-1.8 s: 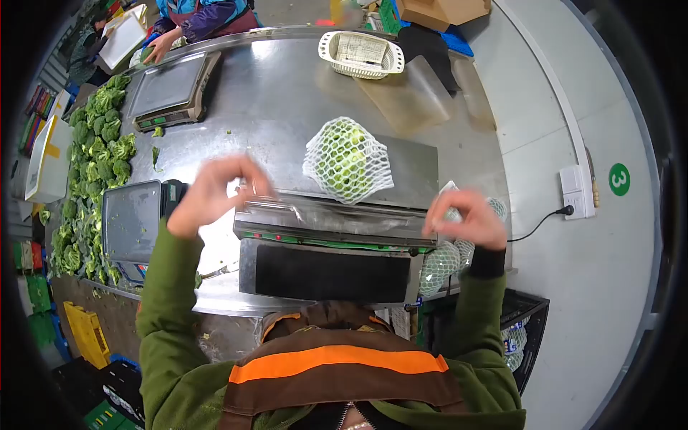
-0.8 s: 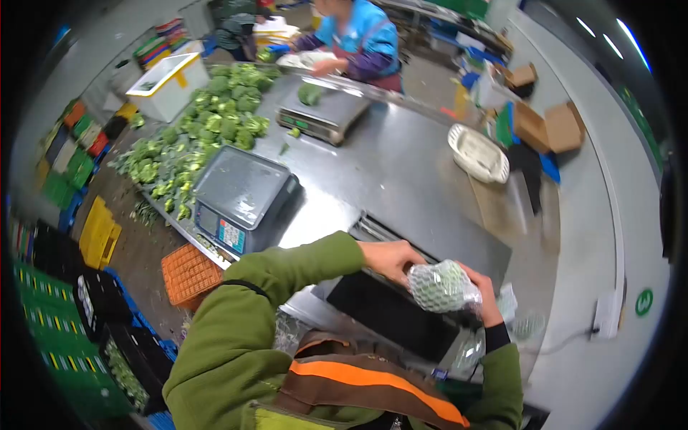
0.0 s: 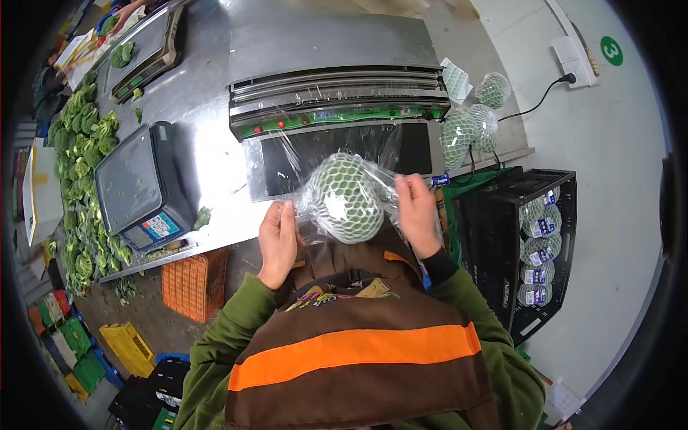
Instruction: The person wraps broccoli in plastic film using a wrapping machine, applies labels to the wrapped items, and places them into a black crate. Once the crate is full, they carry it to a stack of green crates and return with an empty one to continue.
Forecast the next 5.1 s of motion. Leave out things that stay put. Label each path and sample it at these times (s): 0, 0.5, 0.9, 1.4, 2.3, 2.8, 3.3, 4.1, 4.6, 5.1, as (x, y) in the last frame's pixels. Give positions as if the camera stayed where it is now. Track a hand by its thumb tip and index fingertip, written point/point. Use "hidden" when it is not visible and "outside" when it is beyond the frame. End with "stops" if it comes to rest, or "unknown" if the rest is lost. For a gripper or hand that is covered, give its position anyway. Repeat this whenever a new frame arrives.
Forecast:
broccoli in white foam net: (344, 199) (351, 212) (388, 238) (399, 285) (380, 290) (431, 216) (518, 128) (504, 129) stops
strip of blue labels: (440, 180) (440, 180) (440, 180) (440, 180) (440, 180) (440, 180) (440, 180) (440, 180) (439, 180) (426, 185)
clear plastic film: (344, 183) (345, 186) (375, 222) (371, 268) (385, 284) hidden hidden hidden hidden hidden
left hand: (289, 204)/(297, 220) (336, 211)/(335, 207) (357, 220)/(363, 216) (374, 243)/(384, 240) (385, 266)/(394, 256) (422, 221)/(420, 197) (523, 137)/(512, 117) (512, 130)/(498, 107) (532, 114)/(524, 98) (458, 135)/(453, 129)
right hand: (399, 182)/(402, 190) (361, 208)/(353, 205) (368, 252)/(352, 255) (389, 240)/(378, 243) (376, 261)/(373, 260) (460, 221)/(438, 206) (531, 153)/(525, 145) (463, 208)/(462, 203) (458, 188)/(463, 183) (443, 183)/(442, 192)

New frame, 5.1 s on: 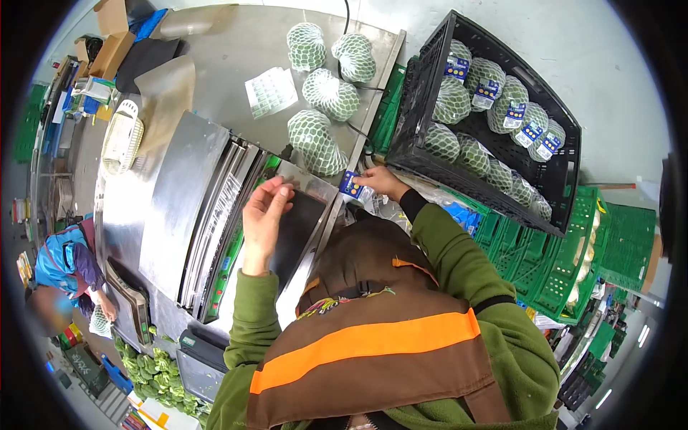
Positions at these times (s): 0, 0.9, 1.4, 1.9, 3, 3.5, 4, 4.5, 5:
strip of blue labels: (351, 185) (356, 210) (328, 231) (263, 328) (330, 203) (326, 163) (343, 146) (341, 134) (328, 113)
blue and white product label: hidden (352, 208) (328, 140) (317, 138) (309, 143) stops
blue and white product label: hidden hidden hidden hidden hidden hidden (340, 85) (364, 52) (374, 56)
left hand: (284, 190)/(282, 179) (348, 219)/(350, 199) (313, 240)/(318, 224) (225, 353)/(217, 344) (312, 193)/(307, 178) (299, 160)/(297, 149) (322, 130)/(317, 124) (332, 111)/(326, 103) (304, 86)/(304, 80)
right hand: (353, 181)/(363, 182) (358, 200)/(357, 194) (324, 124)/(324, 120) (314, 134)/(311, 114) (315, 90)/(312, 77) (309, 96)/(294, 79) (347, 67)/(342, 63) (362, 46)/(364, 30) (325, 62)/(311, 57)

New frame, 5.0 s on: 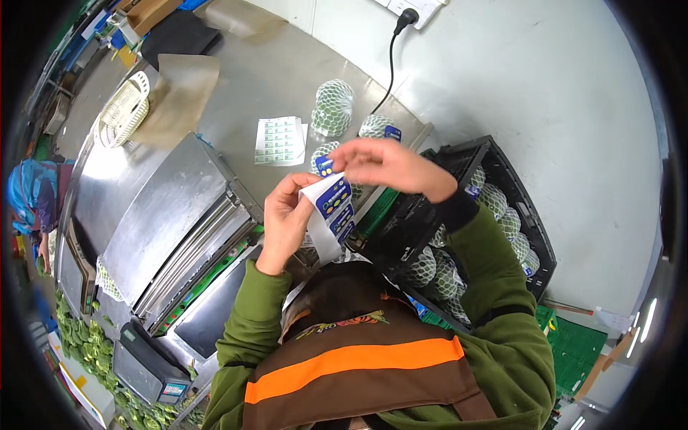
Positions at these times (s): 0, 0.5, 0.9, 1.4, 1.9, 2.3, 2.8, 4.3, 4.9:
strip of blue labels: (330, 213) (334, 210) (323, 242) (366, 311) (429, 350) (453, 339) (418, 350) (327, 278) (312, 274)
blue and white product label: hidden hidden hidden hidden (384, 312) (430, 307) (440, 205) (451, 208) hidden
left hand: (318, 193)/(320, 187) (308, 215)/(301, 213) (312, 248)/(310, 242) (333, 280)/(332, 267) (396, 324)/(403, 315) (401, 317)/(401, 316) (393, 340)/(397, 335) (311, 274)/(313, 271) (274, 314)/(273, 301)
right hand: (348, 177)/(336, 161) (339, 90)/(339, 86) (333, 109)/(331, 89) (365, 304)/(364, 286) (421, 337)/(417, 322) (473, 318)/(473, 311) (457, 213)/(467, 201) (325, 261)/(339, 251) (257, 137)/(252, 130)

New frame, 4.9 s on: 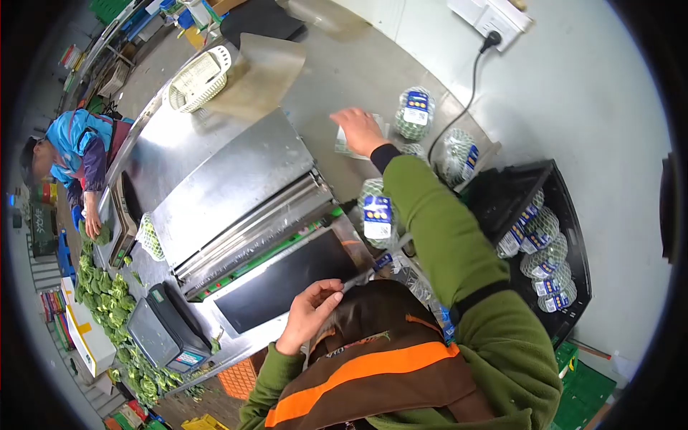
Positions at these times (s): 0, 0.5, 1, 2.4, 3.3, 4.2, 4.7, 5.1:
sheet of small green stickers: (356, 139) (337, 136) (399, 219) (378, 242) (342, 250) (334, 227) (337, 256) (307, 245)
left hand: (339, 296)/(339, 284) (314, 161)/(296, 133) (394, 167)/(395, 169) (362, 188)/(367, 202) (299, 203)/(307, 203) (302, 198)/(303, 196) (326, 223)/(322, 222) (280, 217)/(276, 224)
right hand: (345, 125)/(341, 118) (356, 131)/(359, 125) (419, 182)/(414, 159) (466, 144)/(468, 150) (411, 90)/(421, 85) (350, 203)/(350, 195) (366, 232)/(365, 218) (406, 158)/(407, 160)

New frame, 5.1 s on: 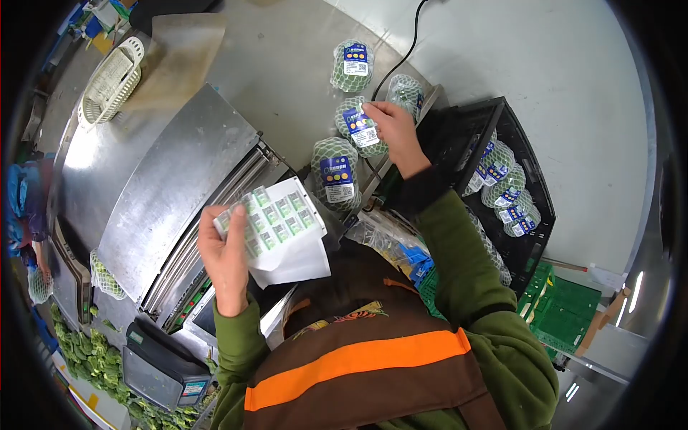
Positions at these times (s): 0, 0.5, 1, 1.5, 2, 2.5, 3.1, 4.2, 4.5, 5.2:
broccoli in white foam net: (404, 96) (404, 96) (404, 96) (404, 96) (404, 96) (404, 96) (404, 96) (403, 99) (403, 100) (513, 141)
sheet of small green stickers: (276, 231) (268, 253) (258, 258) (262, 261) (309, 229) (336, 189) (304, 64) stops
left hand: (241, 209)/(238, 218) (202, 236)/(201, 240) (186, 241)/(186, 245) (203, 243)/(201, 247) (297, 221)/(297, 216) (375, 147)/(367, 142) (331, 74)/(306, 63) (396, 122)/(374, 89) (369, 73)/(342, 57) (371, 57)/(351, 41)
right hand: (362, 111)/(362, 114) (347, 111)/(352, 113) (350, 129)/(369, 124) (327, 159)/(340, 141) (356, 209)/(349, 183) (494, 186)/(493, 183) (482, 148)/(478, 152) (421, 78)/(442, 86) (410, 77)/(429, 83) (541, 152)/(530, 131)

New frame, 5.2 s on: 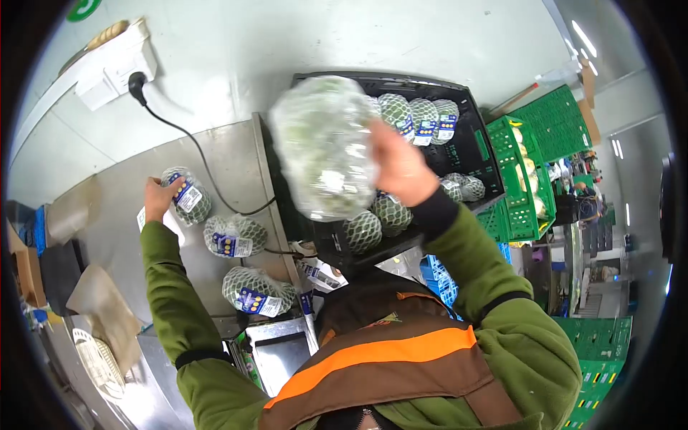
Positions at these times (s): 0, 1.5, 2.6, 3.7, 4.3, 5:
broccoli in white foam net: (325, 147) (376, 165) (384, 167) (376, 163) stops
broccoli in white foam net: (186, 196) (437, 115) (402, 161) stops
broccoli in white foam net: (234, 235) (234, 235) (234, 235) (229, 229) (457, 129) (430, 154)
broccoli in white foam net: (258, 292) (258, 292) (258, 292) (264, 291) (263, 281) (201, 270)
blue and white product label: (257, 303) hidden hidden (269, 297) (268, 284) (199, 309)
blue and white product label: (184, 195) (451, 133) hidden hidden hidden (420, 166)
left hand: (181, 178)/(159, 181) (454, 126)/(427, 92) (396, 177)/(388, 151) (266, 303)/(222, 273) (266, 285)/(233, 263) (215, 327)/(184, 311)
right hand: (360, 127)/(334, 104) (381, 172)/(394, 150) (415, 179)/(413, 144) (231, 250)/(208, 213) (463, 159)/(475, 104) (437, 172)/(437, 138)

